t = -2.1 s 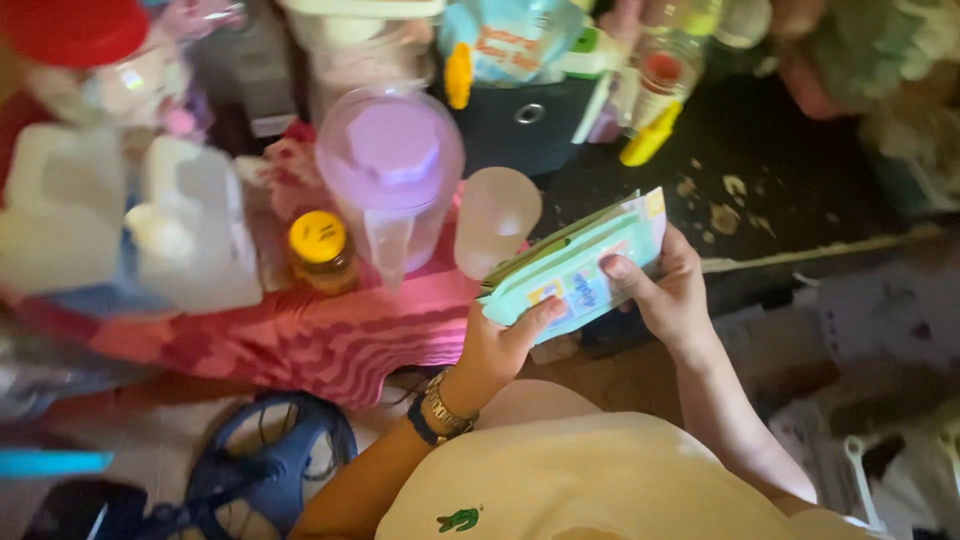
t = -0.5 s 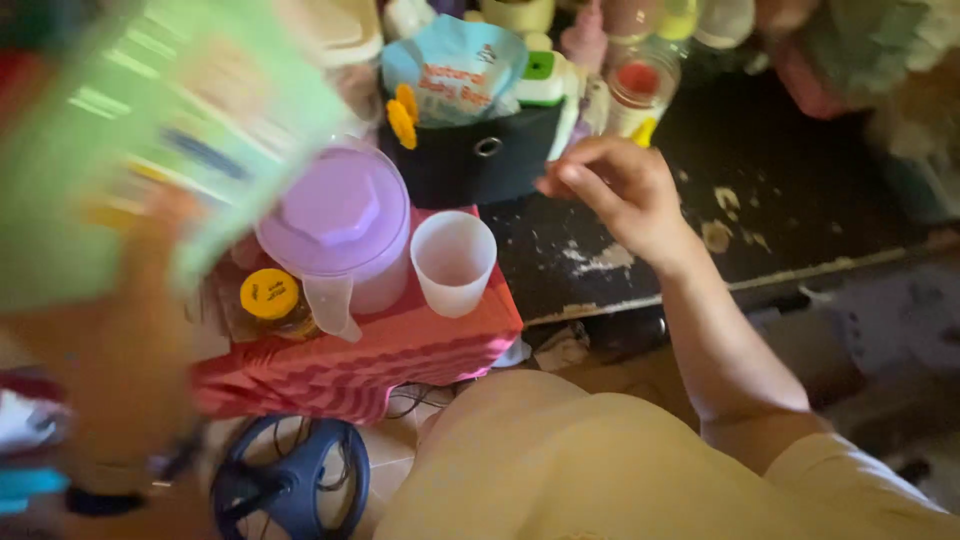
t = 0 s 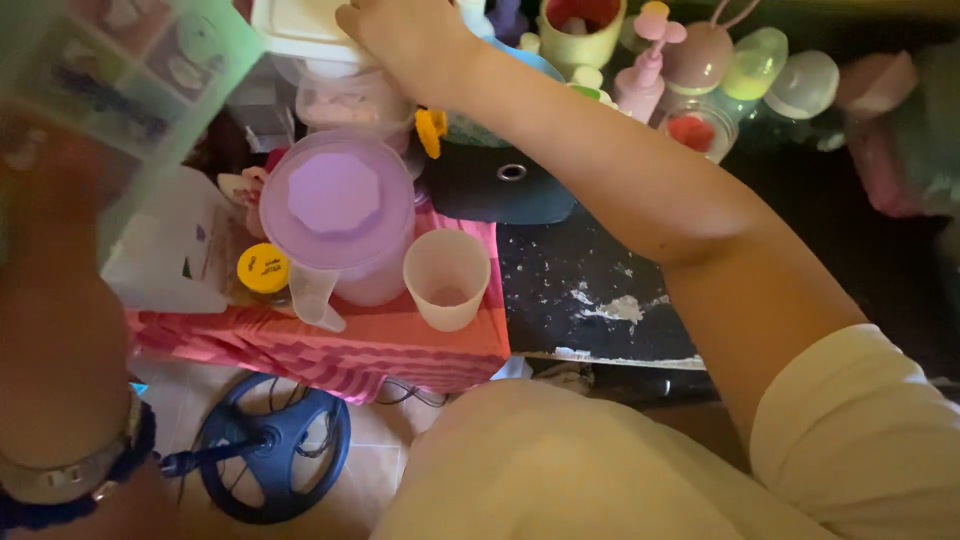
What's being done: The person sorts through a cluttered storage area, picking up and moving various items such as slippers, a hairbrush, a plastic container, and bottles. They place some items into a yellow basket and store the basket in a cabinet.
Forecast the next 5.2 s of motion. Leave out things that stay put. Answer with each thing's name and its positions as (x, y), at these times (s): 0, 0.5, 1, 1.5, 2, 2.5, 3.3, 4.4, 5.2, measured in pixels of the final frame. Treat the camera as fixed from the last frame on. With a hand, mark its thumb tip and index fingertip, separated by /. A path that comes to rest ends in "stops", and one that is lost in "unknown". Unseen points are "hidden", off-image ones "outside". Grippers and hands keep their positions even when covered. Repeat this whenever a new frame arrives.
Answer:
bunch of green flat packets: (157, 118) (118, 137) (582, 284) (541, 259) (542, 277) (542, 277) (549, 263) (719, 269) (728, 304)
clear square plastic container: (318, 52) (477, 91) (626, 315) (646, 310) (647, 310) (691, 328) (671, 310) stops
cream square lid: (307, 21) (467, 37) (637, 300) (653, 297) (650, 296) (703, 220) (870, 325) stops
small white and yellow bottles: hidden hidden hidden hidden hidden hidden (650, 285) (832, 241) (757, 303)
right hand: (380, 50)/(362, 27) (583, 94)/(617, 60) (629, 374)/(632, 358) (668, 371)/(740, 349) (677, 362)/(734, 338) (697, 367)/(726, 325) (675, 305)/(692, 268) (788, 262)/(810, 204) (707, 302)/(750, 258)

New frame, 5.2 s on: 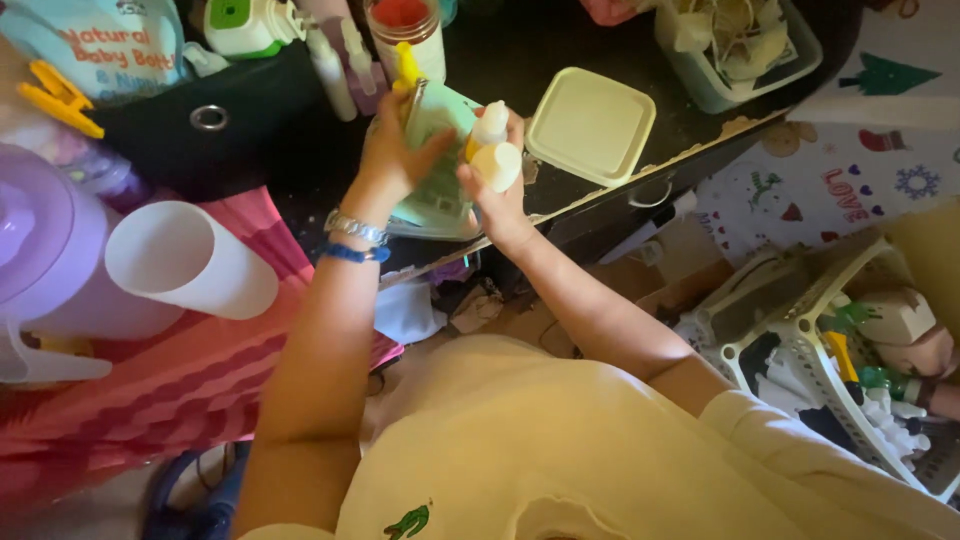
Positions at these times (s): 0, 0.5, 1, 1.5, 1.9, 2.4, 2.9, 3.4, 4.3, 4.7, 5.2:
bunch of green flat packets: (439, 158) (437, 189) (419, 180) (427, 199) (427, 199) (427, 199) hidden hidden hidden hidden hidden
clear square plastic container: (432, 195) (432, 195) (432, 195) (432, 195) (432, 195) (417, 177) (434, 204) (425, 195) (434, 211) outside outside
cream square lid: (591, 126) (591, 126) (591, 126) (591, 126) (591, 126) (603, 139) (439, 182) (424, 179) (424, 199) outside outside
small white and yellow bottles: (492, 150) (491, 149) (470, 137) (410, 154) (414, 174) (412, 175) hidden hidden hidden hidden hidden
left hand: (451, 131)/(409, 88) (430, 179)/(405, 149) (414, 196)/(404, 176) (363, 154)/(367, 151) (420, 209)/(415, 184) (520, 192)/(516, 161) (370, 184)/(347, 140) (362, 155)/(364, 143) (355, 178)/(335, 162) (5, 143)/outside (124, 126)/(94, 79)
right hand: (460, 170)/(486, 114) (457, 168)/(490, 111) (440, 165)/(463, 103) (400, 191)/(407, 111) (449, 186)/(427, 145) (639, 169)/(661, 169) (504, 174)/(505, 148) (470, 137)/(469, 107) (486, 172)/(488, 178) (32, 48)/outside outside

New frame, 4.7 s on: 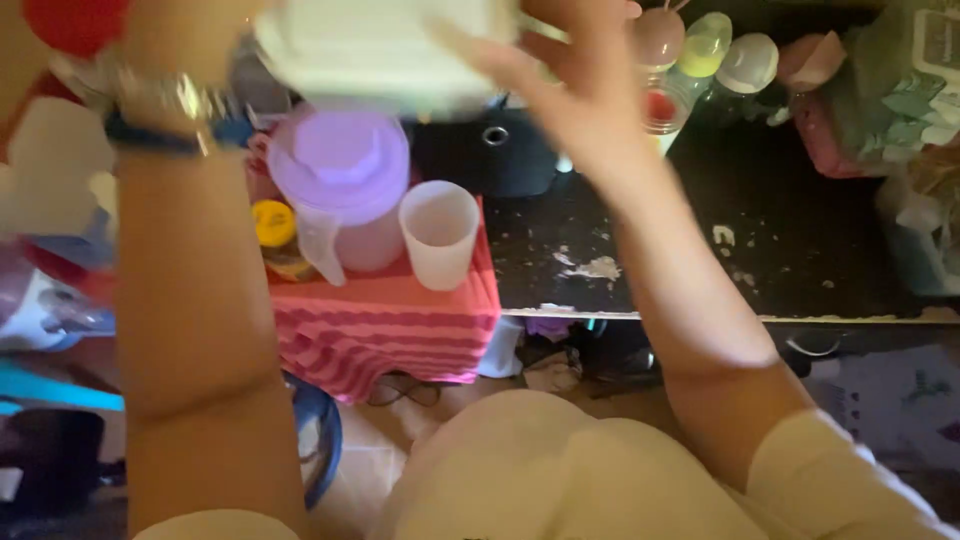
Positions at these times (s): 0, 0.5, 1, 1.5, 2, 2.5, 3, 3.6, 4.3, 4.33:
clear square plastic container: (387, 75) (350, 36) hidden hidden hidden hidden hidden hidden hidden hidden
cream square lid: (387, 37) (362, 11) hidden hidden hidden hidden hidden hidden hidden hidden
left hand: (387, 107)/(377, 86) (449, 120)/(442, 82) (739, 347)/(746, 338) outside outside outside outside outside outside outside
right hand: (503, 66)/outside (365, 54)/outside (799, 497)/(809, 409) outside outside outside outside outside outside outside

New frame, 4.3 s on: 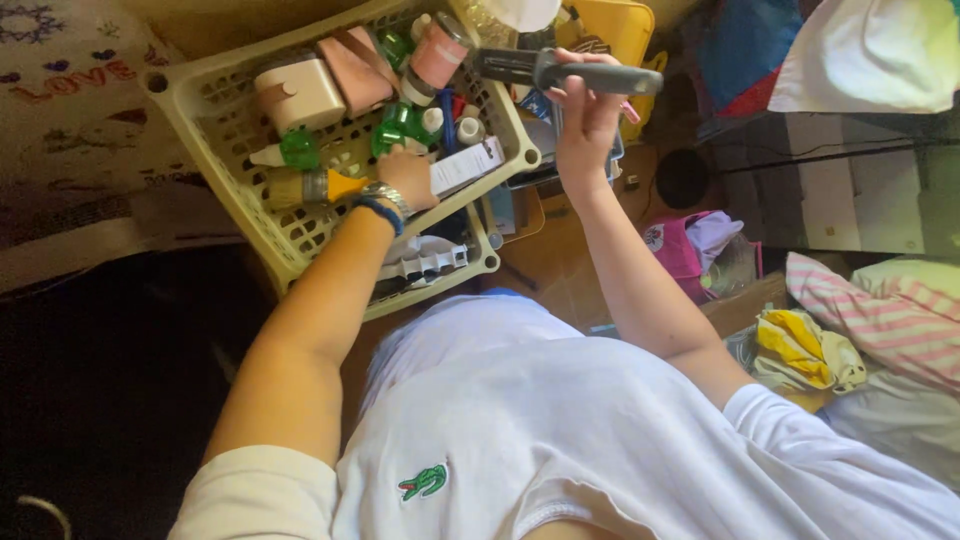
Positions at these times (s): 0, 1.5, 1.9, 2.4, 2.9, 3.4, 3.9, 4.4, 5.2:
dark gray handheld tool: (567, 72) (436, 230) hidden hidden hidden hidden hidden hidden hidden
yellow-handled paintbrush: (336, 186) (380, 281) (385, 272) (434, 272) (414, 281) stops
long white printed package: (462, 166) (510, 250) (476, 232) (453, 242) (423, 258) stops
cream mini printer: (298, 98) (298, 98) (298, 98) (298, 98) (304, 87) (402, 297) (395, 248) (364, 257) (342, 317)
pink mini printer: (357, 71) (357, 71) (357, 71) (357, 71) (353, 69) (475, 223) (449, 225) (450, 227) (432, 238)
pale yellow lattice basket: (342, 129) (342, 129) (342, 129) (342, 129) (342, 129) (342, 129) (342, 129) (340, 105) (325, 102)
left hand: (431, 201)/(424, 168) (473, 254)/(471, 249) (454, 243)/(450, 221) (423, 252)/(420, 237) (298, 107)/(270, 41) (410, 317)/(389, 262) (398, 272)/(386, 227) (387, 269)/(336, 239) (358, 310)/(281, 338)
right hand: (572, 83)/(579, 60) (501, 242)/(483, 225) (501, 213)/(493, 209) (481, 240)/(477, 219) (370, 107)/(324, 28) (511, 255)/(467, 180) (456, 258)/(439, 192) (487, 134)/(509, 110) (435, 258)/(436, 200)

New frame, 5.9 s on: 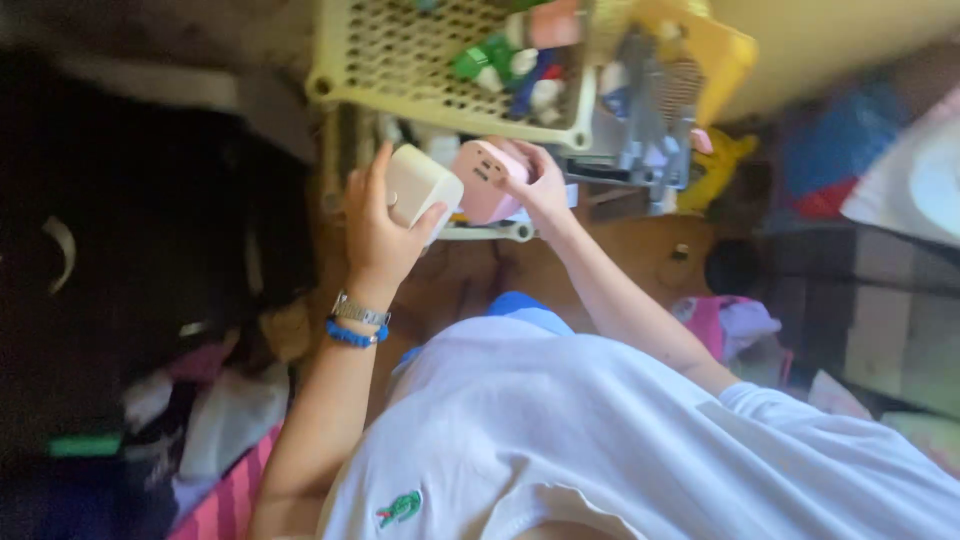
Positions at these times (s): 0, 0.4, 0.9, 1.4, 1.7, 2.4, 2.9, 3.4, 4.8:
cream mini printer: (420, 187) (328, 229) outside outside outside outside outside outside outside
pink mini printer: (489, 180) (468, 159) outside outside outside outside outside outside outside
left hand: (438, 210)/(387, 145) (357, 211)/(251, 170) outside outside outside outside outside outside outside
right hand: (496, 183)/(512, 150) (500, 145)/(480, 111) outside outside outside outside outside outside outside

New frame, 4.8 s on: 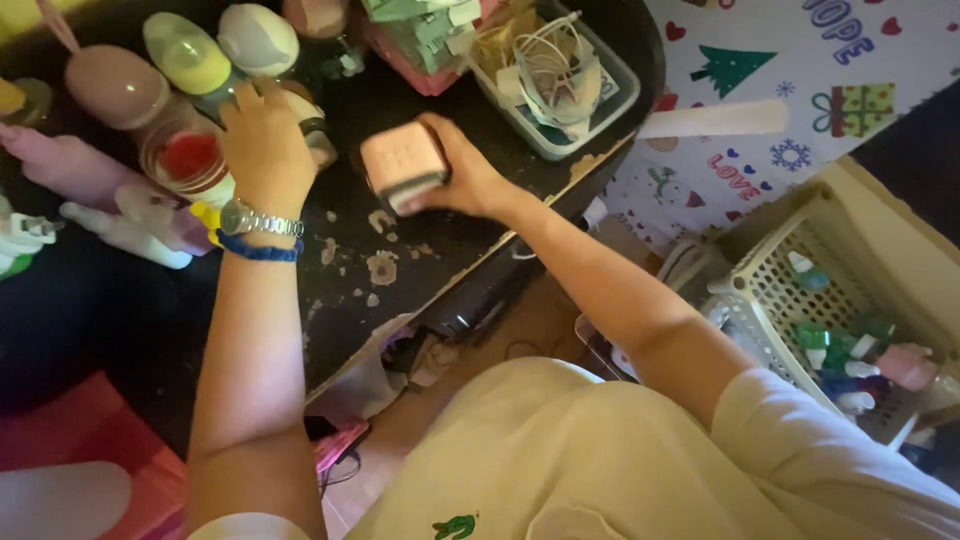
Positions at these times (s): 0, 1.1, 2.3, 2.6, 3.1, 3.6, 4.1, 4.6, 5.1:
pink mini printer: (403, 165) (346, 91) hidden hidden hidden hidden hidden hidden hidden
clear bottle with pink label: (906, 364) (906, 364) (906, 364) (906, 364) (914, 382) (793, 315) (777, 421) (785, 423) (785, 423)
pale yellow lattice basket: (833, 293) (833, 293) (833, 293) (833, 293) (833, 293) (835, 305) (817, 312) (819, 300) (820, 295)
left hand: (332, 154)/(284, 93) (285, 129)/(277, 102) (808, 394)/(822, 382) (827, 387)/(832, 376) (892, 358)/(879, 335) (836, 281)/(816, 281) (777, 425)/(788, 394) (755, 253)/(756, 234) (781, 319)/(824, 266)
right hand: (416, 207)/(423, 116) (373, 123)/(366, 45) (833, 436)/(839, 428) (923, 414)/outside (913, 408)/outside (879, 385)/(913, 395) (885, 428)/(931, 436) (876, 420)/(879, 425) (814, 381)/(883, 343)

